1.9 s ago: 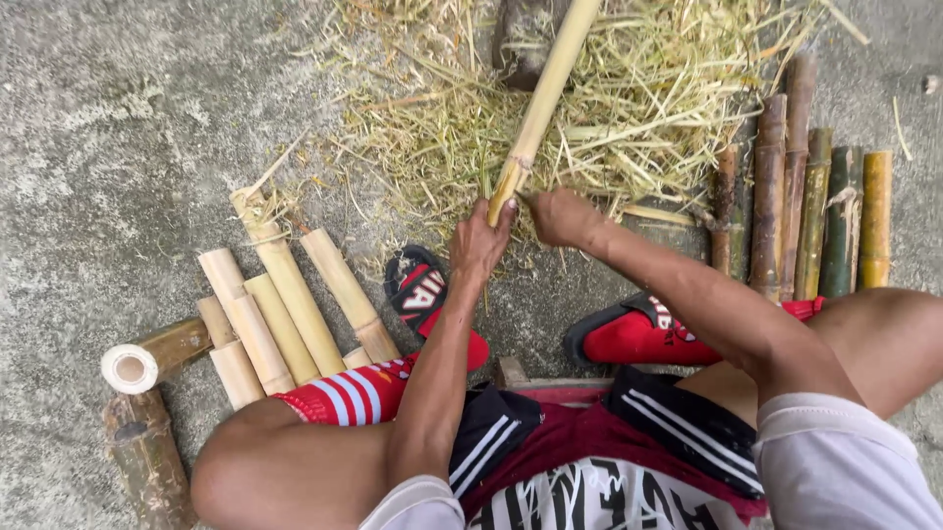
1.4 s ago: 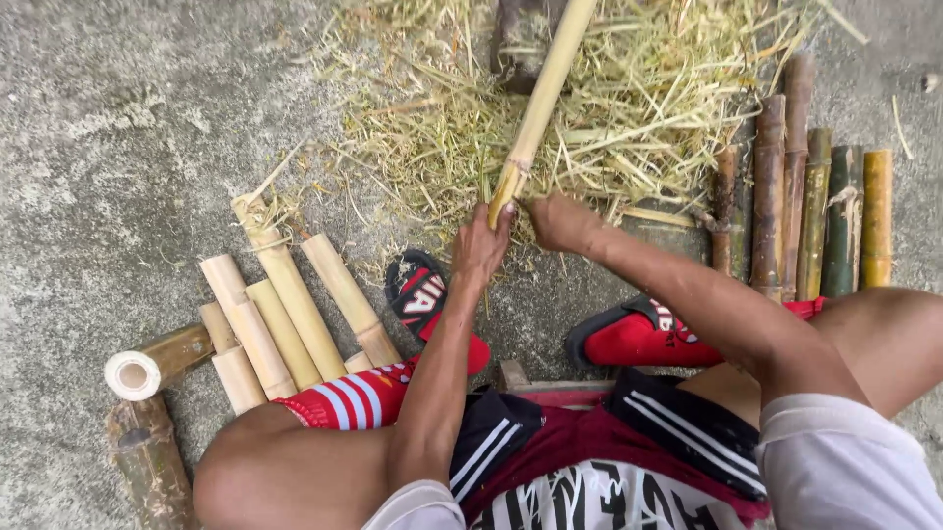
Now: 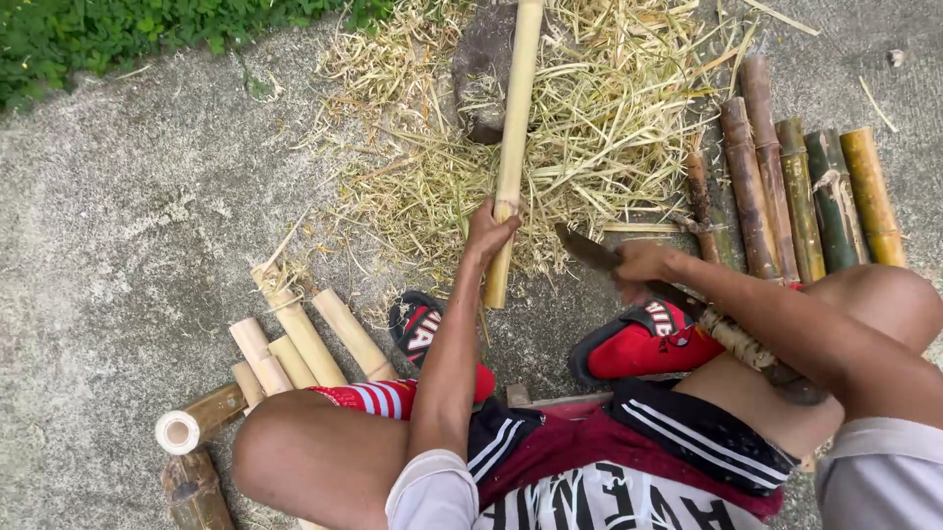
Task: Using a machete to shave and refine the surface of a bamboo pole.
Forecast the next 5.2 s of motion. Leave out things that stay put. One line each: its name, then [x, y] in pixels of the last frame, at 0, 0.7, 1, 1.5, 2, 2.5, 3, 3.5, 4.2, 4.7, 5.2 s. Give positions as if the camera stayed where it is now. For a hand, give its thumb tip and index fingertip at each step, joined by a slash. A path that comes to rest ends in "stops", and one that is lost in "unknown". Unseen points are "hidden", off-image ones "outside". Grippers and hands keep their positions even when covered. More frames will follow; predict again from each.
long pale shaved bamboo pole: [517, 110] outside outside [393, 40] [374, 104] [372, 102] [375, 101] [377, 98] [387, 64] [402, 89] [396, 80]
machete with wrapped handle: [666, 291] [571, 193] [639, 174] [568, 109] [478, 73] [494, 66] [518, 73] [510, 63] [486, 57] [460, 51] [468, 48]
left hand: [518, 219]/[504, 204] [555, 5]/outside outside [461, 55]/[434, 20] [434, 68]/[410, 67] [432, 67]/[404, 66] [436, 70]/[412, 67] [438, 68]/[415, 59] [449, 45]/[402, 29] [461, 68]/[431, 51] [452, 65]/[422, 47]
right hand: [617, 279]/[613, 279] [582, 212]/[571, 210] [639, 194]/[629, 198] [587, 175]/[581, 195] [524, 144]/[526, 152] [530, 131]/[530, 144] [543, 131]/[540, 140] [544, 138]/[541, 138] [542, 141]/[533, 127] [534, 135]/[526, 134] [528, 148]/[525, 139]

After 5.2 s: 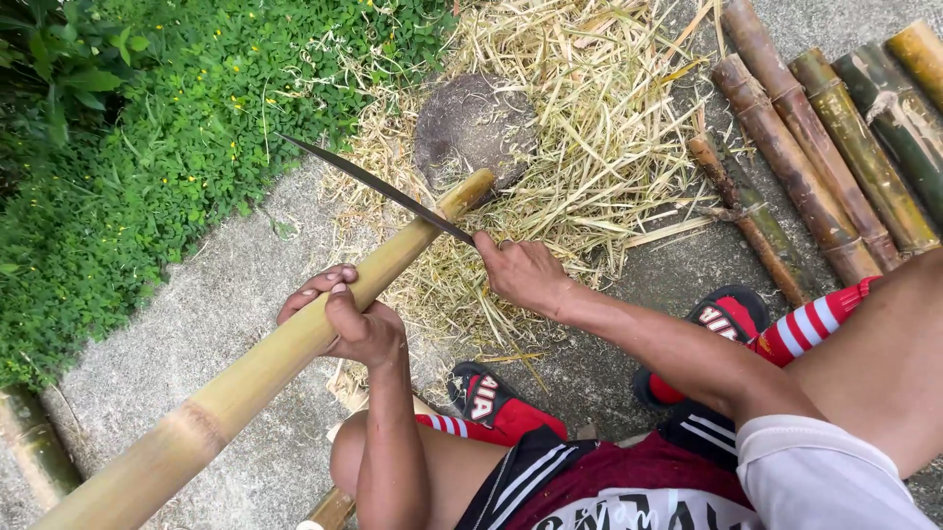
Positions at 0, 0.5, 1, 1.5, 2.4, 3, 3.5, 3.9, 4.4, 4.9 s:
long pale shaved bamboo pole: [289, 349] [290, 363] [293, 355] [301, 356] [321, 355] [326, 355] [333, 357] [326, 365] [314, 365] [315, 363]
machete with wrapped handle: [402, 200] [412, 200] [409, 200] [462, 167] [407, 213] [456, 180] [409, 215] [415, 209] [471, 166] [423, 197]
left hand: [340, 296]/[307, 301] [353, 287]/[320, 294] [353, 290]/[317, 298] [359, 283]/[325, 284] [356, 296]/[332, 297] stops
right hand: [497, 258]/[492, 249] [502, 251]/[496, 246] [502, 237]/[491, 228] [532, 225]/[528, 226] [495, 245]/[500, 244] [527, 226]/[533, 232] [497, 240]/[498, 241] [502, 244]/[504, 243] [524, 216]/[531, 224] [505, 236]/[511, 241]

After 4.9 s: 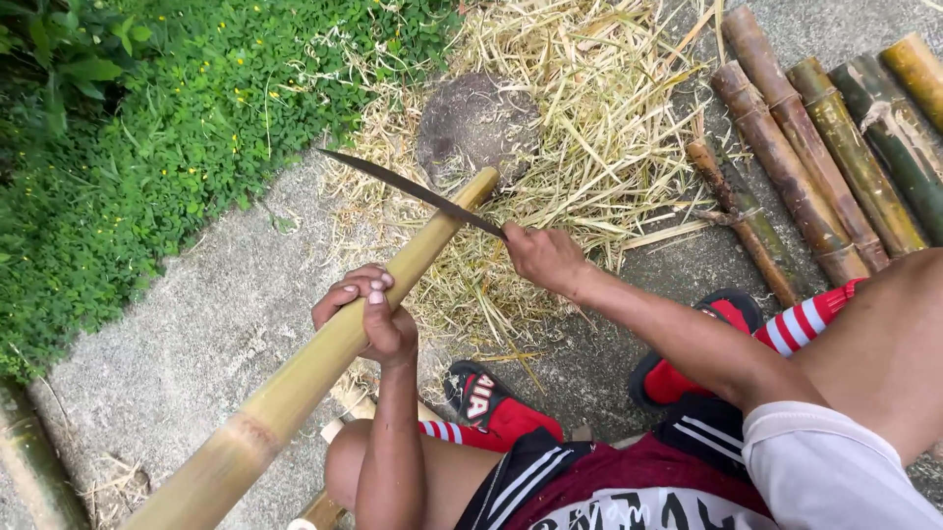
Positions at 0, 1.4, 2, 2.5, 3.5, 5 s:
long pale shaved bamboo pole: [324, 358] [313, 364] [303, 357] [293, 361] [309, 367] [298, 362]
machete with wrapped handle: [430, 197] [478, 195] [428, 188] [477, 163] [414, 220] [420, 200]
left hand: [373, 294]/[348, 295] [366, 287]/[339, 292] [359, 284]/[332, 293] [355, 281]/[330, 287] [369, 280]/[336, 295] [355, 278]/[324, 297]
right hand: [511, 238]/[517, 243] [526, 235]/[528, 238] [506, 240]/[507, 244] [531, 218]/[531, 219] [502, 256]/[507, 261] [503, 248]/[502, 246]

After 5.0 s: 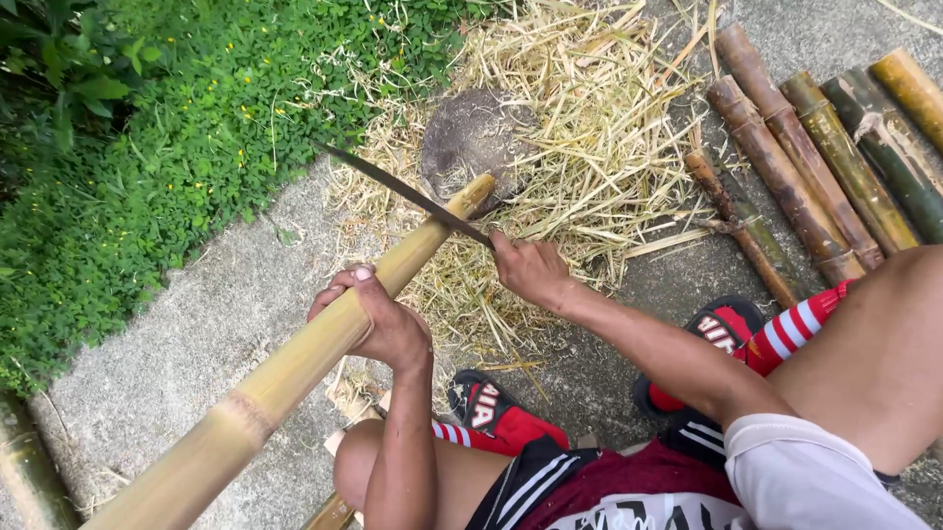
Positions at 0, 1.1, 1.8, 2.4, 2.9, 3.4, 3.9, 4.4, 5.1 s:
long pale shaved bamboo pole: [306, 358] [294, 349] [305, 351] [305, 355] [305, 357] [311, 350] [304, 359] [296, 371] [294, 376]
machete with wrapped handle: [424, 203] [427, 208] [458, 186] [457, 199] [441, 207] [445, 193] [458, 187] [486, 192] [442, 203]
left hand: [363, 276]/[333, 294] [356, 277]/[329, 298] [354, 277]/[330, 297] [350, 276]/[327, 296] [356, 276]/[324, 296] [363, 279]/[328, 298] [361, 285]/[328, 306] [359, 283]/[329, 303] [361, 295]/[327, 312]
right hand: [506, 251]/[504, 249] [493, 256]/[504, 276] [500, 241]/[512, 266] [508, 239]/[519, 269] [501, 241]/[519, 268] [499, 242]/[519, 267] [500, 237]/[518, 266] [521, 226]/[539, 259] [500, 251]/[518, 275]

